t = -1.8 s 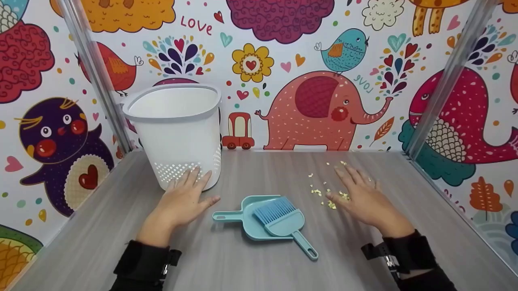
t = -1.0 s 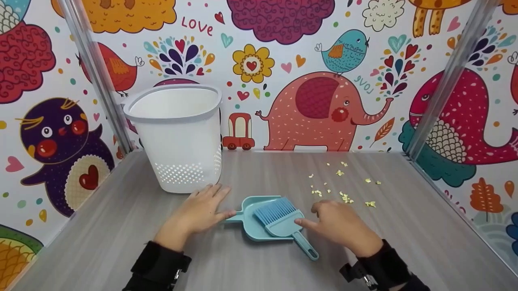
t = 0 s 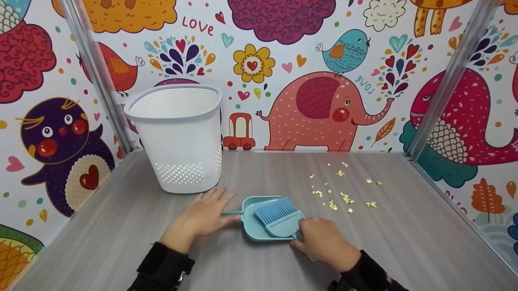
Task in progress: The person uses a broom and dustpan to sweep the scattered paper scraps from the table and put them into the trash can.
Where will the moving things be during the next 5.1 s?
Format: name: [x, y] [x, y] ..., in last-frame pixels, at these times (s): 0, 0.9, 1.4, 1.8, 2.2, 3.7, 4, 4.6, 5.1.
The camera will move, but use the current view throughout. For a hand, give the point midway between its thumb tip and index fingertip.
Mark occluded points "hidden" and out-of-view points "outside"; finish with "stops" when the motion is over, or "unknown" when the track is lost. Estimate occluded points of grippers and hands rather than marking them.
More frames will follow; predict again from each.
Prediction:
teal hand brush: [285, 222] [292, 211] [291, 211] [295, 208] [316, 200] [325, 211] [326, 212] [330, 208] [332, 209]
left hand: [237, 208] [235, 208] [235, 208] [236, 207] [236, 207] [236, 209] [238, 211] [243, 220] [239, 223]
right hand: [297, 246] [306, 221] [304, 205] [306, 199] [320, 189] [322, 198] [322, 198] [325, 193] [327, 192]

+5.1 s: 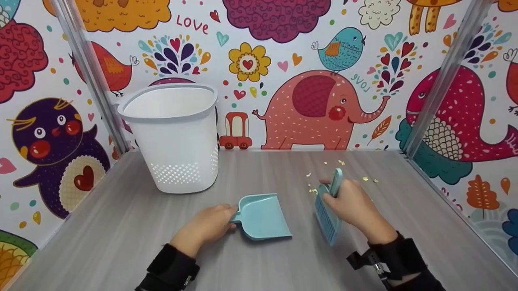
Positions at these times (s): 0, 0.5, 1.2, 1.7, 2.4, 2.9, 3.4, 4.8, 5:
teal hand brush: [329, 207] [328, 209] [332, 206] [340, 202] [355, 197] [390, 196] [392, 202] [347, 207] [341, 210]
teal dustpan: [260, 217] [259, 219] [260, 222] [269, 222] [274, 226] stops
yellow paper scraps: [334, 187] [334, 187] [334, 187] [334, 187] [334, 187] [334, 187] [334, 187] [332, 204] [329, 207]
left hand: [236, 222] [236, 232] [237, 234] [245, 232] [250, 235] stops
right hand: [323, 191] [320, 193] [323, 190] [332, 183] [349, 178] [382, 177] [386, 198] [337, 198] [331, 203]

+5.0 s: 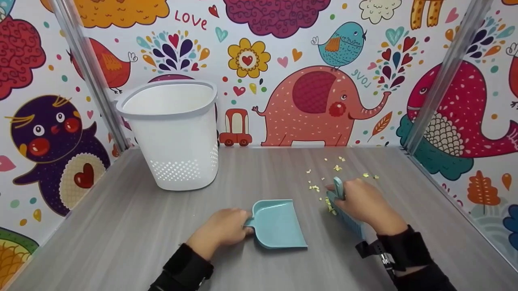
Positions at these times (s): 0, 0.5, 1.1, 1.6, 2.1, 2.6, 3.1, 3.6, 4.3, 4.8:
teal hand brush: [342, 206] [349, 198] [367, 187] [352, 188] [343, 198] [345, 201] [365, 193] [335, 196] [331, 206] [335, 200]
yellow paper scraps: [329, 204] [327, 205] [327, 205] [329, 203] [325, 206] [322, 211] [322, 211] [322, 212] [322, 216] [321, 221]
right hand: [332, 199] [336, 191] [362, 188] [345, 190] [333, 197] [333, 198] [353, 191] [328, 197] [320, 212] [325, 203]

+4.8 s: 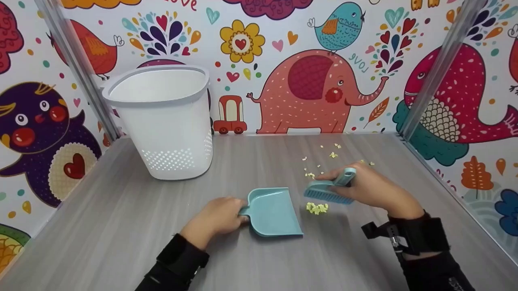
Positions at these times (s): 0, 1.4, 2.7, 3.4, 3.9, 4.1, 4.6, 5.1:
teal hand brush: [330, 188] [317, 195] [337, 190] [317, 202] [304, 210] [301, 210] [322, 191] [327, 193]
yellow paper scraps: [316, 209] hidden [309, 197] [303, 199] [289, 208] [285, 211] [291, 202] [291, 202]
right hand: [321, 191] [311, 196] [329, 184] [308, 198] [292, 200] [289, 200] [311, 182] [320, 193]

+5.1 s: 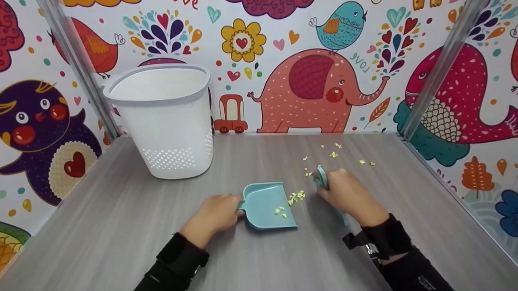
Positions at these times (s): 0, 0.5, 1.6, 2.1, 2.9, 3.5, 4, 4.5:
teal hand brush: [328, 192] [311, 198] [319, 188] [313, 190] [292, 201] [316, 184] [302, 194] [297, 197]
yellow paper scraps: [292, 201] [289, 202] [283, 204] [282, 204] [279, 207] stops
right hand: [320, 193] [299, 193] [308, 184] [306, 190] [282, 203] [305, 183] [295, 192] [288, 196]

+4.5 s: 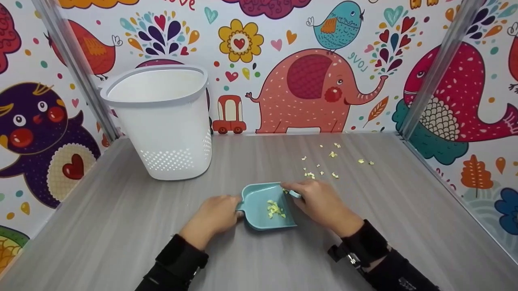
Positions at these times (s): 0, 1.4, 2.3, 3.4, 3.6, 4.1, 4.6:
teal hand brush: [295, 197] [303, 192] [285, 199] [302, 187] [304, 185] [291, 196] [284, 199]
right hand: [287, 196] [294, 191] [276, 199] [294, 187] [295, 187] [281, 197] [275, 200]

